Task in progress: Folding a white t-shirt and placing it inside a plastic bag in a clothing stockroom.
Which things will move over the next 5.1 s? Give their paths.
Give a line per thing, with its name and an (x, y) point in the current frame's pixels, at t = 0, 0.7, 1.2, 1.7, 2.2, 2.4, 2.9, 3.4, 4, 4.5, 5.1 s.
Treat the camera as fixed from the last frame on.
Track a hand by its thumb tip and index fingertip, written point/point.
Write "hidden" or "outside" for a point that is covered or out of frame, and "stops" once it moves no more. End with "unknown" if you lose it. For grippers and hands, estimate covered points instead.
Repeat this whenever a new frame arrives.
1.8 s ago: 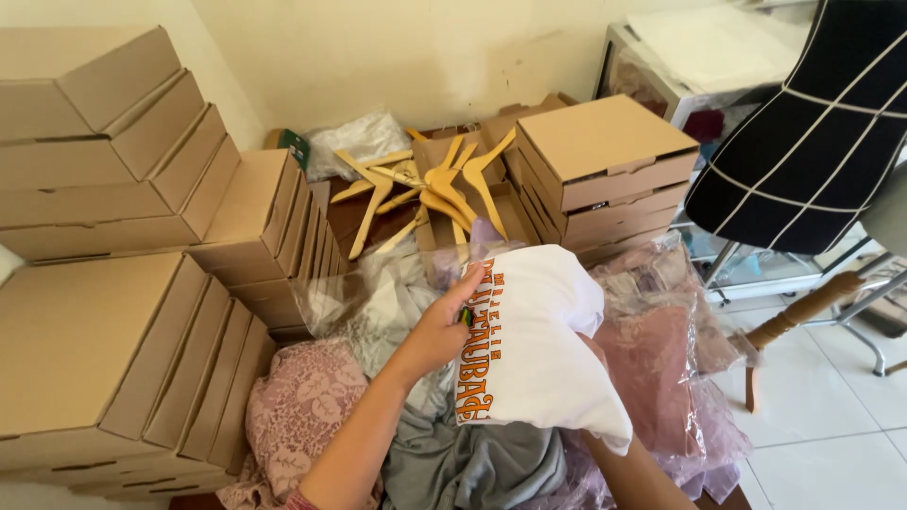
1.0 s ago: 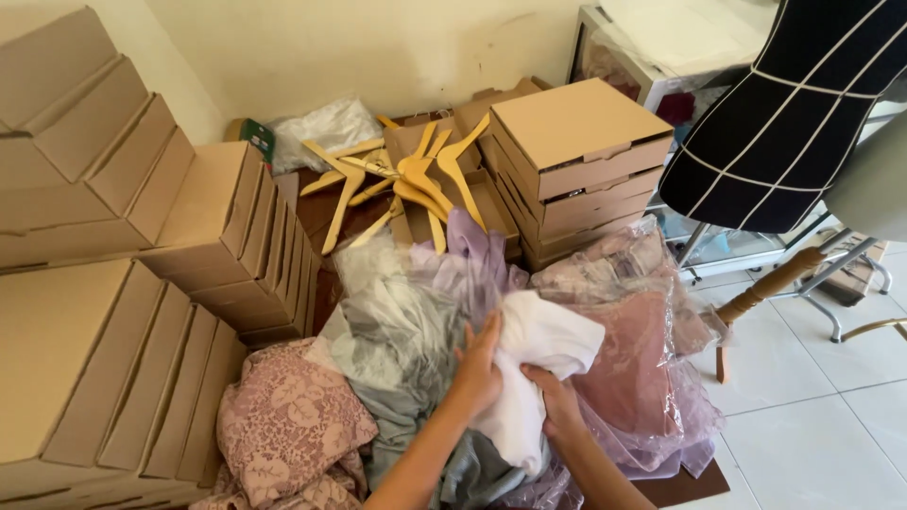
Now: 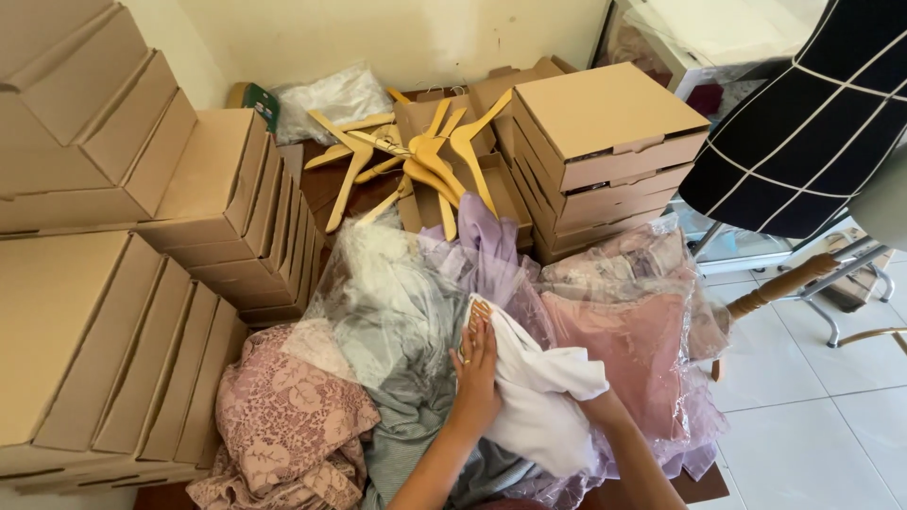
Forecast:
white t-shirt with orange lettering: (531, 385) (503, 342) (496, 335) (475, 351) (449, 317) (456, 313) (447, 323) (463, 328) (484, 328) (484, 344) (472, 325)
clear plastic bag: (418, 305) (410, 327) (444, 303) (437, 304) (425, 287) (429, 284) (420, 285) (434, 281) (439, 275) (446, 292) (461, 297)
left hand: (488, 380)/(488, 323) (492, 376)/(487, 315) (470, 371)/(472, 320) (472, 382)/(482, 328) (479, 381)/(490, 328) (481, 388)/(495, 332) (492, 387)/(496, 336) (412, 355)/(386, 363) (460, 356)/(427, 348) (442, 372)/(450, 369) (453, 370)/(443, 359)
right hand: (548, 380)/(548, 361) (508, 357)/(496, 343) (503, 354)/(487, 343) (505, 371)/(498, 356) (483, 344)/(465, 338) (489, 335)/(473, 332) (499, 344)/(490, 329) (482, 357)/(465, 348) (506, 358)/(505, 341) (508, 366)/(516, 352) (502, 361)/(500, 356)

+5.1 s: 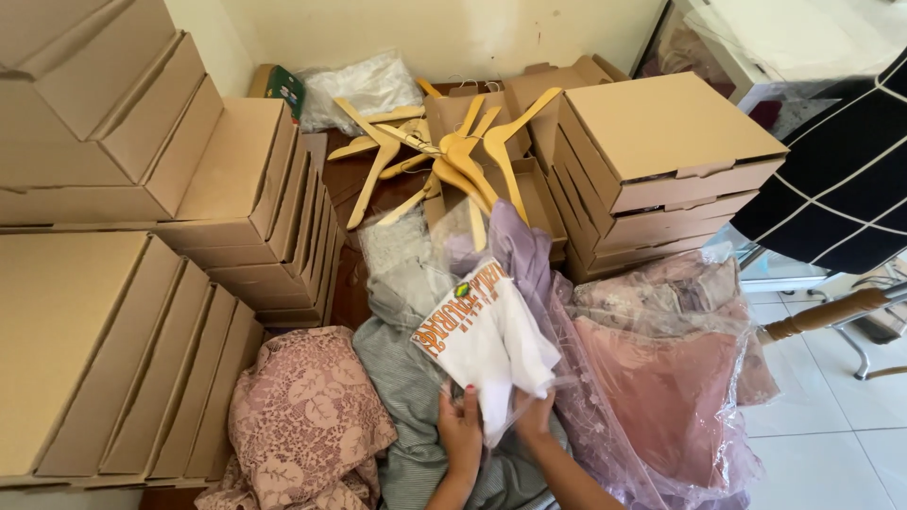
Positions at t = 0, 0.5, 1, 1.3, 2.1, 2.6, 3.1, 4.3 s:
white t-shirt with orange lettering: (489, 340) (466, 322) (459, 325) (457, 331) (453, 331) (452, 326) (445, 380) (469, 437)
clear plastic bag: (482, 312) (465, 321) (466, 346) (468, 362) (468, 354) (479, 341) (489, 379) (497, 424)
left hand: (469, 389)/(458, 375) (480, 399)/(468, 383) (481, 408)/(479, 408) (486, 436)/(492, 434) (460, 307)/(444, 266) (440, 268)/(415, 245) (383, 360)/(368, 358) (490, 340)/(480, 344)
right hand: (517, 378)/(514, 372) (481, 365)/(483, 343) (482, 348)/(489, 332) (466, 368)/(472, 346) (519, 310)/(510, 307) (575, 364)/(534, 353) (620, 330)/(615, 331) (537, 409)/(559, 362)

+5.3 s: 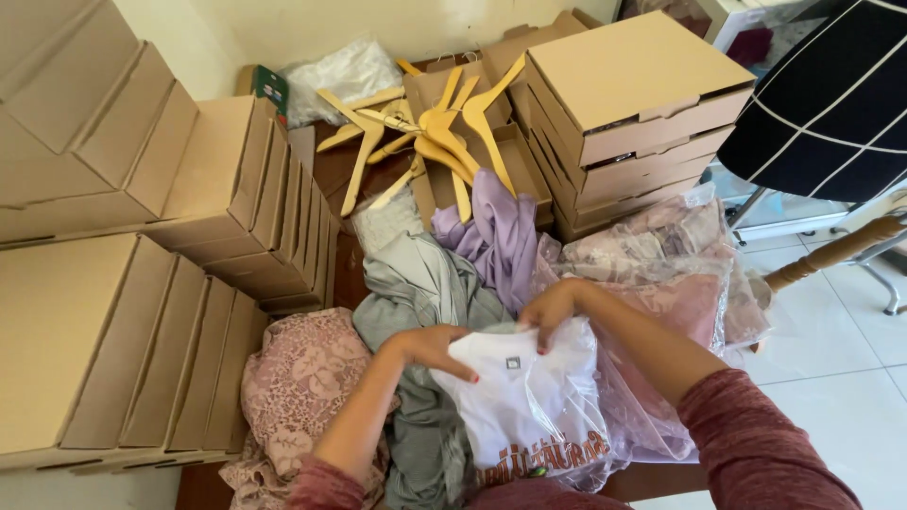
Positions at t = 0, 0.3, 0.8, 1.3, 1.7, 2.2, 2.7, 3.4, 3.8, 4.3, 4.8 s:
white t-shirt with orange lettering: (527, 404) (518, 388) (500, 388) (464, 389) (633, 364) (636, 372) (670, 330) (670, 255) (678, 256) stops
clear plastic bag: (530, 404) (520, 388) (500, 388) (465, 392) (628, 364) (636, 372) (670, 330) (664, 259) (675, 260) stops
left hand: (472, 372)/(483, 341) (465, 354)/(473, 351) (430, 367)/(435, 344) (403, 358)/(410, 362) (543, 325)/(544, 333) (554, 319)/(547, 320) (568, 297)/(568, 301) (588, 284)/(568, 264) (545, 391)/(540, 379) (558, 422)/(549, 377) (560, 436)/(557, 409)
right hand: (548, 356)/(531, 359) (553, 298)/(538, 317) (535, 340)/(529, 327) (512, 331)/(507, 326) (689, 323)/(682, 301) (666, 336)/(689, 326) (702, 291)/(717, 281) (673, 207)/(678, 204) (694, 215)/(732, 179) (615, 282)/(637, 234) (623, 296)/(637, 252)

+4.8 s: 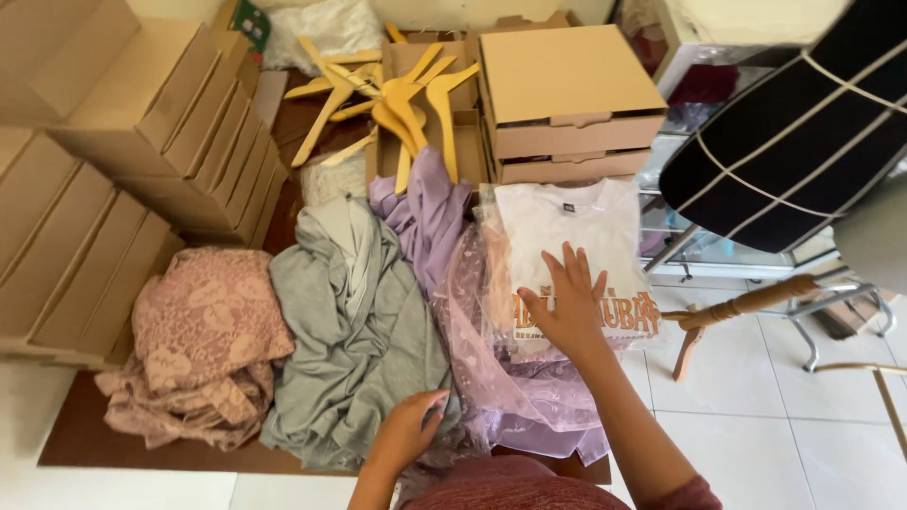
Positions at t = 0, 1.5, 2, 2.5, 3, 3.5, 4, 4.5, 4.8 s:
grey-green knit garment: (354, 333) (337, 308) (360, 304) (356, 312) (332, 334) (360, 340) (374, 339) (329, 318) (329, 318)
left hand: (439, 415)/(444, 390) (239, 263)/(246, 223) (283, 317)/(290, 260) (298, 329)/(307, 277) (248, 328)/(269, 301) (347, 274)/(335, 224) (372, 306)/(368, 290) (342, 233)/(325, 223) (351, 234)/(342, 240)
right hand: (521, 295)/(545, 256) (383, 317)/(411, 279) (344, 357)/(362, 343) (399, 260)/(389, 246) (399, 381)/(400, 380) (416, 368)/(424, 354) (430, 357)/(430, 347) (404, 313)/(423, 276) (407, 321)/(429, 292)

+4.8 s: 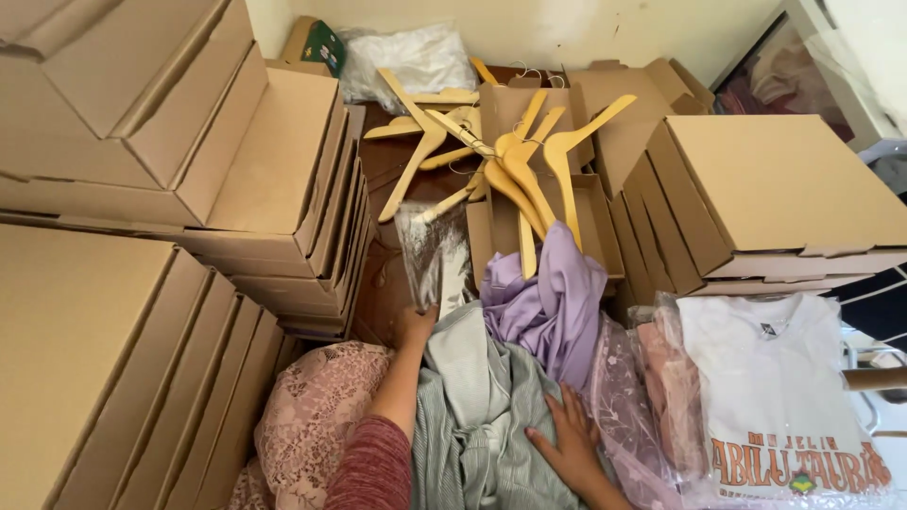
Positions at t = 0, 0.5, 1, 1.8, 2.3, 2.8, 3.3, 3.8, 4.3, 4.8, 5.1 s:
white t-shirt with orange lettering: (777, 394) (777, 394) (777, 394) (777, 394) (777, 394) (777, 394) (698, 357) (669, 359) (699, 414) (732, 443) (742, 448)
clear plastic bag: (772, 397) (772, 397) (772, 397) (772, 397) (772, 397) (772, 397) (693, 360) (665, 362) (694, 416) (726, 445) (736, 449)
clear plastic bags: (434, 258) (472, 217) (344, 458) outside (39, 324) stops
stack of bagged pink garments: (669, 390) (669, 390) (669, 390) (669, 390) (669, 390) (669, 390) (591, 372) (553, 362) (564, 398) (586, 401) (590, 398)
left hand: (434, 305)/(420, 308) (476, 304)/(471, 292) outside/(227, 461) outside outside outside/(467, 482) (640, 333)/(621, 322) (629, 327)/(616, 323) (603, 325)/(599, 329) (617, 357)/(620, 370) (612, 369)/(617, 388)
right hand: (529, 432)/(549, 393) (532, 430)/(549, 393) (458, 381)/(424, 351) (114, 389)/(127, 354) (227, 417)/(234, 373) (665, 477)/(654, 456) (808, 367)/(789, 370) (826, 363)/(789, 360) (866, 415)/(805, 396) (848, 460)/(770, 425) (868, 483)/(777, 434)

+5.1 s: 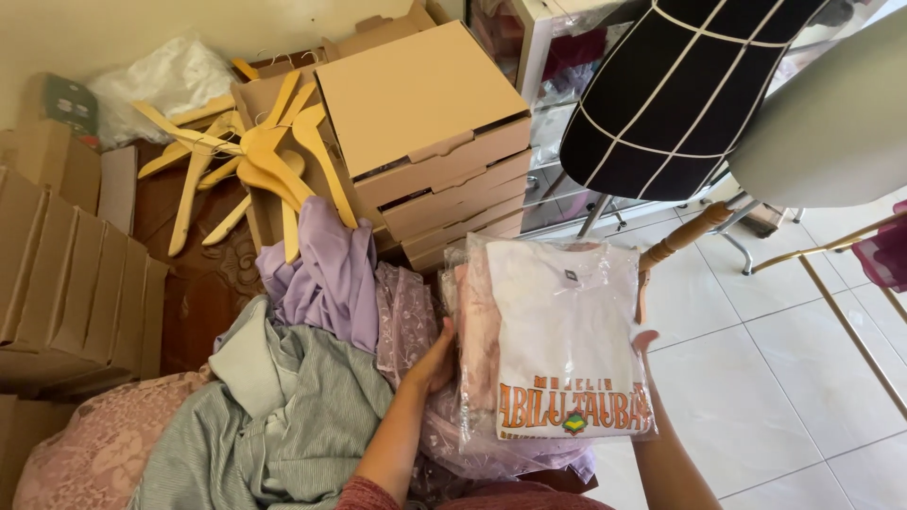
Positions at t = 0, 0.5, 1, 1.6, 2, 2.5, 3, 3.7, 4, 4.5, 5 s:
white t-shirt with orange lettering: (567, 337) (518, 323) (492, 323) (485, 319) (488, 328) (485, 338) (319, 361) (233, 266) (242, 267) (197, 255) (226, 261)
clear plastic bag: (563, 340) (515, 326) (489, 326) (482, 322) (486, 331) (483, 338) (317, 361) (234, 266) (243, 267) (197, 256) (225, 259)
stack of bagged pink garments: (475, 340) (443, 334) (409, 324) (557, 275) (557, 275) (557, 275) (557, 275) (557, 275) (557, 275) (557, 275) hidden
left hand: (438, 314)/(470, 326) (456, 316)/(475, 340) (424, 317)/(454, 333) (376, 284)/(370, 264) (411, 282)/(369, 259) (406, 295)/(402, 284) (221, 325)/(238, 321) (181, 241)/(182, 251) (192, 247)/(187, 246) (201, 262)/(169, 244) (208, 262)/(186, 246)
right hand: (653, 328)/(593, 314) (565, 313)/(546, 315) (533, 304)/(519, 297) (538, 252)/(547, 231) (524, 257)/(534, 232) (544, 266)/(560, 233) (348, 260)/(351, 252) (249, 205)/(260, 205) (252, 208)/(265, 208) (233, 275)/(222, 246) (215, 246)/(220, 218)

